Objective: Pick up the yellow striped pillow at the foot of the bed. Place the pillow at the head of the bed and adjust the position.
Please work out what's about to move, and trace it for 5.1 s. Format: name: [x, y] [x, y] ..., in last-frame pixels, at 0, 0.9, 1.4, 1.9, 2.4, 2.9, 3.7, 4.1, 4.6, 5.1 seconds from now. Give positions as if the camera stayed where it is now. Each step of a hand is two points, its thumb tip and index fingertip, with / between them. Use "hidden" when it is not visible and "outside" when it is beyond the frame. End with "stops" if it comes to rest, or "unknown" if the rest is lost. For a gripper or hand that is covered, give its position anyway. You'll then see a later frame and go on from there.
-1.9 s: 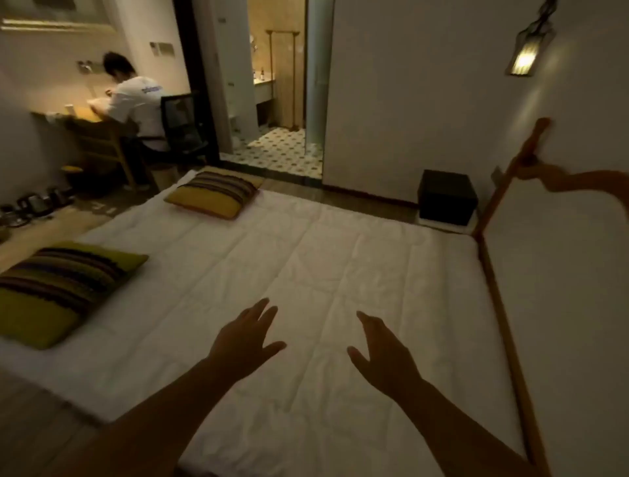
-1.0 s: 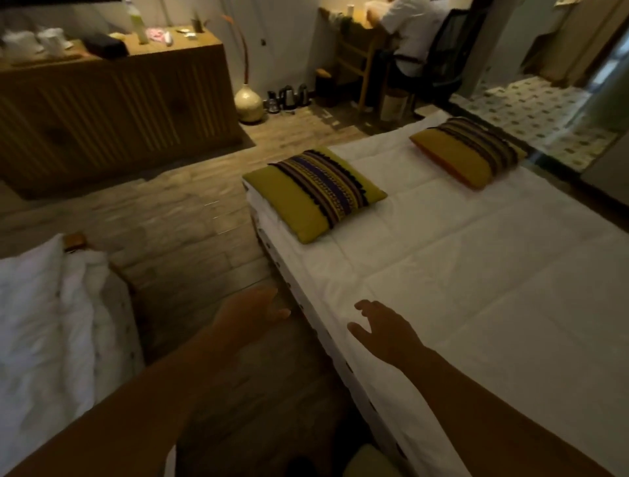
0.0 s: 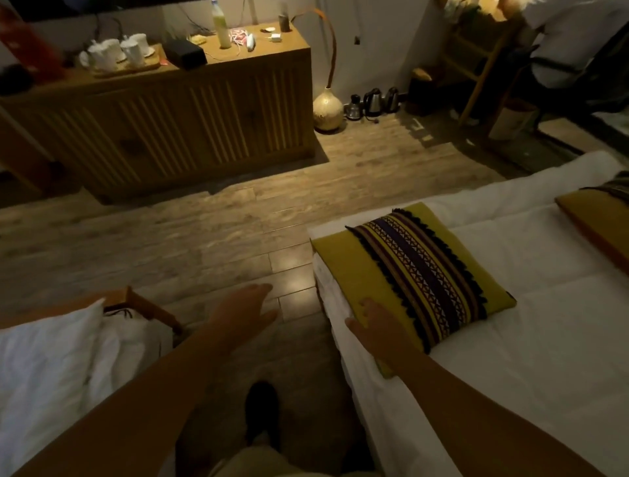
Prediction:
olive-yellow striped pillow: [415, 277] [415, 277] [415, 277] [405, 270] [411, 270] [435, 270] [428, 279] [433, 274] stops
left hand: [278, 308]/[272, 281] [365, 212]/[366, 201] [388, 220]/[391, 214] [390, 232]/[384, 223] [395, 231]/[396, 223] [446, 232]/[459, 226] [458, 246]/[469, 237] [439, 235]/[447, 223] [400, 237]/[384, 226] [409, 229]/[397, 225]
right hand: [347, 318]/[361, 304] [420, 266]/[441, 274] [433, 286]/[451, 304] [435, 305]/[458, 335] [437, 302]/[445, 321] [420, 306]/[424, 324] [411, 301]/[410, 344] [457, 326]/[480, 364] [488, 292]/[493, 318] [488, 293]/[488, 317]

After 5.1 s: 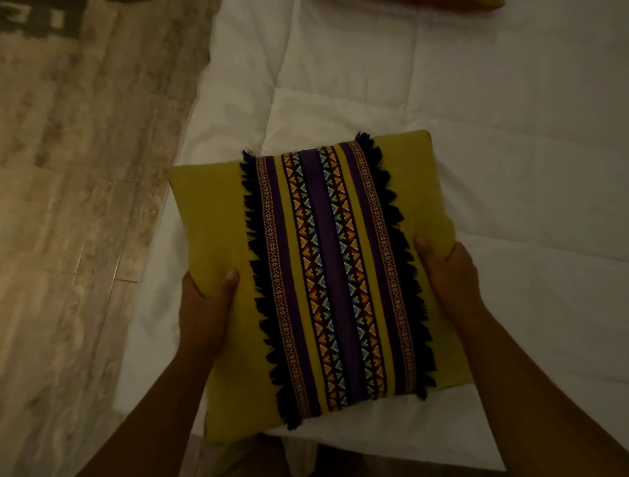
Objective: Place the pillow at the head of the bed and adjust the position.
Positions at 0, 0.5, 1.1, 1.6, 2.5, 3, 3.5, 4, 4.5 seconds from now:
olive-yellow striped pillow: [333, 274] [325, 300] [334, 295] [396, 279] hidden hidden hidden hidden hidden
left hand: [233, 270]/[206, 263] [235, 266]/[210, 252] [235, 275]/[229, 238] [170, 199]/[164, 127] unknown
right hand: [418, 235]/[432, 246] [411, 289]/[426, 298] [422, 297]/[427, 277] [598, 286]/[603, 250] unknown

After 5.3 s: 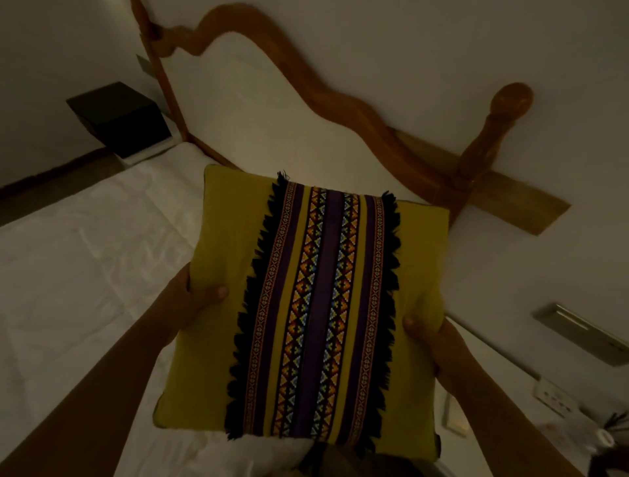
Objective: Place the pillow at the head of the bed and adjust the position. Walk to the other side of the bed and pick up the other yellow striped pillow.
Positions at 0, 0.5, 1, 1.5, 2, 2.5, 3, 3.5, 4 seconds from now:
olive-yellow striped pillow: [320, 311] [297, 262] [315, 244] [329, 227] [338, 214] [338, 222] stops
left hand: [227, 291]/[219, 262] [237, 237]/[234, 223] [271, 220]/[270, 207] [288, 210]/[292, 197] [296, 197]/[296, 179] [303, 210]/[302, 193] [264, 290]/[259, 272] [210, 449]/[194, 429] outside
right hand: [405, 321]/[406, 308] [359, 277]/[368, 272] [355, 276]/[367, 271] [359, 274]/[365, 263] [366, 268]/[378, 259] [367, 269]/[384, 263] [317, 309]/[334, 301] [265, 386]/[265, 357] outside

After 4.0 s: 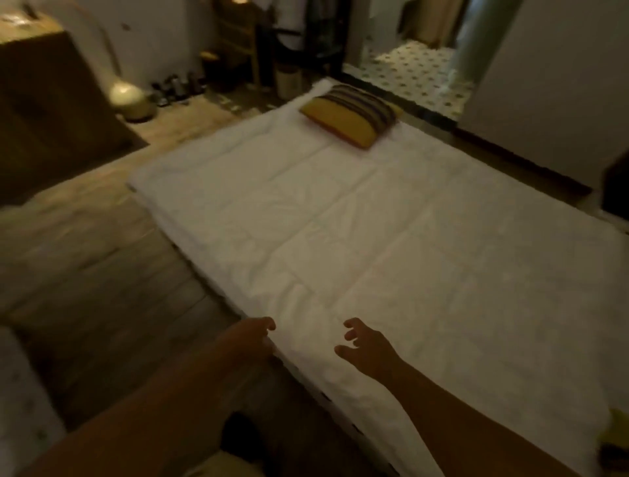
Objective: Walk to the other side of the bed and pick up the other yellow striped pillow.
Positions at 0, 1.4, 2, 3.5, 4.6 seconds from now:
left hand: [272, 347]/[272, 327] [25, 148]/[26, 148] [58, 98]/[61, 99] [241, 36]/[247, 39] [347, 26]/[352, 29]
right hand: [332, 348]/[344, 327] [78, 144]/[94, 143] [95, 105]/[112, 108] [250, 47]/[258, 53] [352, 33]/[355, 39]

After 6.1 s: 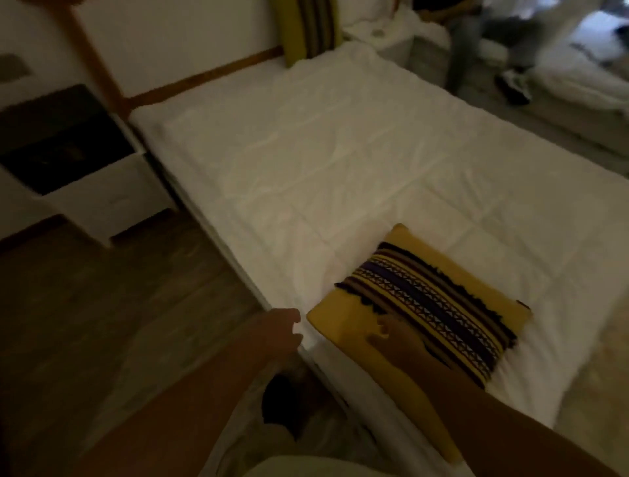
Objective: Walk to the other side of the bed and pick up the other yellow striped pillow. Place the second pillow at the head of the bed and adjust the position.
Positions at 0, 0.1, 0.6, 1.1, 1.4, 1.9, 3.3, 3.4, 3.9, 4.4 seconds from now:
mustard-yellow striped pillow: [423, 313] [423, 313] [423, 313] [423, 313] [423, 314] [419, 316] [432, 304] [430, 305] [439, 297] [435, 302]
left hand: [299, 338]/[295, 321] [307, 316]/[306, 303] [379, 280]/[377, 279] [390, 279]/[386, 271] [393, 280]/[378, 267] [393, 279]/[378, 268] [399, 311]/[362, 305] [396, 317]/[361, 309] [391, 278]/[357, 269] [416, 256]/[404, 233]
right hand: [367, 335]/[379, 320] [386, 327]/[397, 320] [453, 339]/[465, 342] [475, 348]/[487, 356] [464, 349]/[487, 364] [459, 346]/[476, 361] [470, 284]/[488, 277] [471, 284]/[488, 278] [486, 297]/[507, 299] [466, 348]/[490, 376]

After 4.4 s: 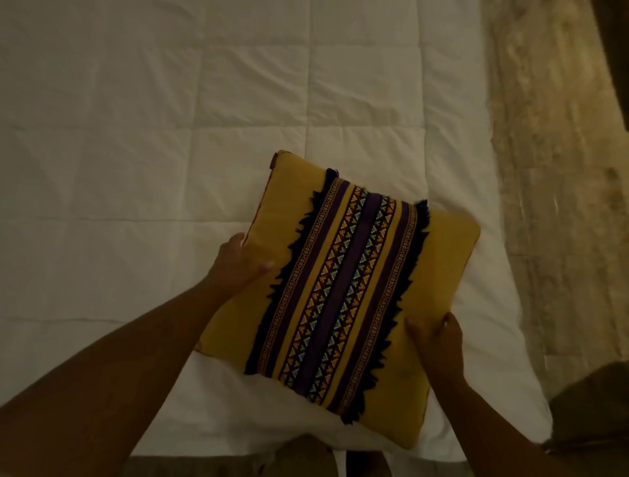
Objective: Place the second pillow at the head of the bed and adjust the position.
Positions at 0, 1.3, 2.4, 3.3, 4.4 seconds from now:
mustard-yellow striped pillow: [340, 295] [330, 304] [217, 360] outside outside
left hand: [274, 264]/[240, 234] [267, 302]/[256, 292] [84, 450]/[78, 396] outside outside
right hand: [407, 319]/[445, 313] [399, 297]/[418, 287] [319, 291]/[323, 248] outside outside

